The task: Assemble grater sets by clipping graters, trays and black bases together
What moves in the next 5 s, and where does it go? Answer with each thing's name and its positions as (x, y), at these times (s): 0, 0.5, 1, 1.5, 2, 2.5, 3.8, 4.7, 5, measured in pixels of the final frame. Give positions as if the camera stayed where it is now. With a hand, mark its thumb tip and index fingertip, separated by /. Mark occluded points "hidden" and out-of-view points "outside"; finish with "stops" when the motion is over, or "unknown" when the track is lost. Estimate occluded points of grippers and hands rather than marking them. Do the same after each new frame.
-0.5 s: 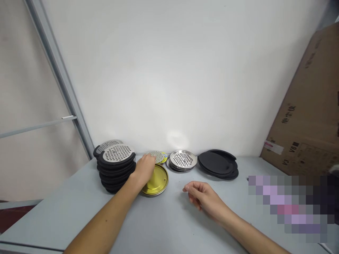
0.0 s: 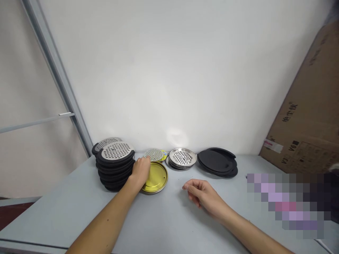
gold round metal tray: (154, 177) (154, 177) (154, 176) (154, 172) (184, 204) (190, 215) (184, 211) stops

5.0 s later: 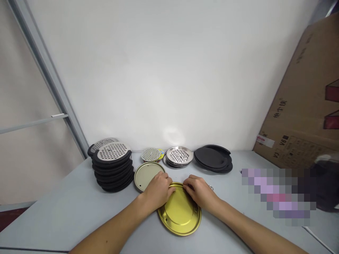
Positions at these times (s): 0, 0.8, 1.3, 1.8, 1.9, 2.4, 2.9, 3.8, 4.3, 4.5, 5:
flat perforated grater disc: (151, 154) (151, 154) (151, 154) (151, 154) (151, 154) (151, 154) (151, 154) (167, 160) (174, 183) (178, 184) (176, 193)
left hand: (175, 187)/(172, 187) (171, 184)/(171, 187) (171, 184)/(172, 187) (165, 173)/(168, 175) (160, 168)/(163, 169) (145, 161)/(144, 156) (148, 158)/(148, 159) (158, 160)/(162, 156) (174, 182)/(176, 174) (170, 169)/(171, 165) (173, 183)/(174, 174)
right hand: (186, 185)/(183, 189) (185, 185)/(182, 190) (185, 186)/(182, 191) (185, 185)/(182, 189) (184, 185)/(182, 189) (184, 185)/(181, 189) (184, 185)/(181, 189) (184, 182)/(182, 180) (184, 183)/(184, 184) (186, 184)/(185, 179) (186, 187)/(183, 181)

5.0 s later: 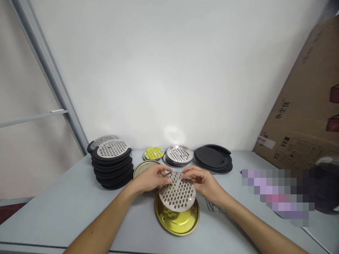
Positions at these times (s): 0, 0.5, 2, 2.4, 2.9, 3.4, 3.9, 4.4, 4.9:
flat perforated grater disc: (177, 192) (172, 195) (176, 209) (176, 209) (175, 211) (175, 211) (176, 212) stops
left hand: (174, 182)/(174, 173) (170, 186)/(171, 179) (173, 201)/(172, 188) (173, 201)/(171, 188) (172, 200)/(172, 189) (171, 201)/(171, 189) (166, 190)/(172, 191) stops
right hand: (186, 185)/(183, 180) (187, 190)/(180, 188) (187, 199)/(183, 201) (186, 200)/(182, 201) (181, 197)/(170, 187) (180, 191)/(171, 190) (180, 193)/(172, 193) stops

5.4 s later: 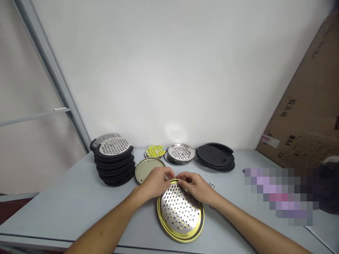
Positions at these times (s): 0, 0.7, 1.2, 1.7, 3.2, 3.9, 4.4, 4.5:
gold round metal tray: (181, 210) (183, 217) (181, 217) (181, 216) (179, 211) stops
flat perforated grater disc: (180, 208) (182, 215) (181, 215) (181, 214) (179, 209) stops
left hand: (171, 182)/(174, 180) (174, 189)/(179, 189) (178, 186)/(179, 188) (178, 187)/(176, 187) (177, 183)/(176, 182) (172, 183)/(174, 184) stops
right hand: (179, 180)/(176, 181) (180, 188)/(180, 192) (180, 188)/(186, 193) (181, 187)/(185, 192) (180, 182)/(181, 186) (181, 185)/(179, 187) stops

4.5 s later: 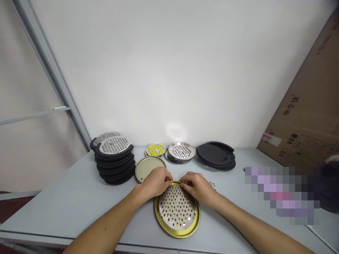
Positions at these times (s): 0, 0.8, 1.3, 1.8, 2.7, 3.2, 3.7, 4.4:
rimmed silver grater lid: (182, 151) (182, 151) (181, 151) (181, 152) (180, 153) (180, 146) (181, 169) (183, 194)
left hand: (171, 182)/(173, 184) (171, 181)/(173, 184) (171, 181)/(173, 185) (171, 181)/(173, 185) (179, 179)/(178, 163) (179, 177)/(177, 162) (157, 158)/(161, 157) (170, 176)/(170, 173)
right hand: (182, 184)/(179, 186) (186, 161)/(183, 162) (187, 160)/(184, 161) (187, 159)/(184, 161) (185, 161)/(183, 161) (191, 155)/(189, 154) (200, 159)/(198, 164) (194, 171)/(196, 174)

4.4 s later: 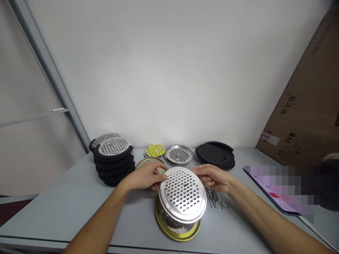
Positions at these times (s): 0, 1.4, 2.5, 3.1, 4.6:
rimmed silver grater lid: (182, 194) (178, 207) (180, 206) (179, 201) (179, 207)
left hand: (170, 177)/(169, 173) (164, 192)/(166, 186) (163, 239)/(179, 183) (176, 232)/(193, 201) (167, 227)/(176, 181)
right hand: (194, 171)/(196, 175) (210, 234)/(178, 182) (207, 244)/(177, 182) (198, 222)/(179, 174) (199, 230)/(177, 185)

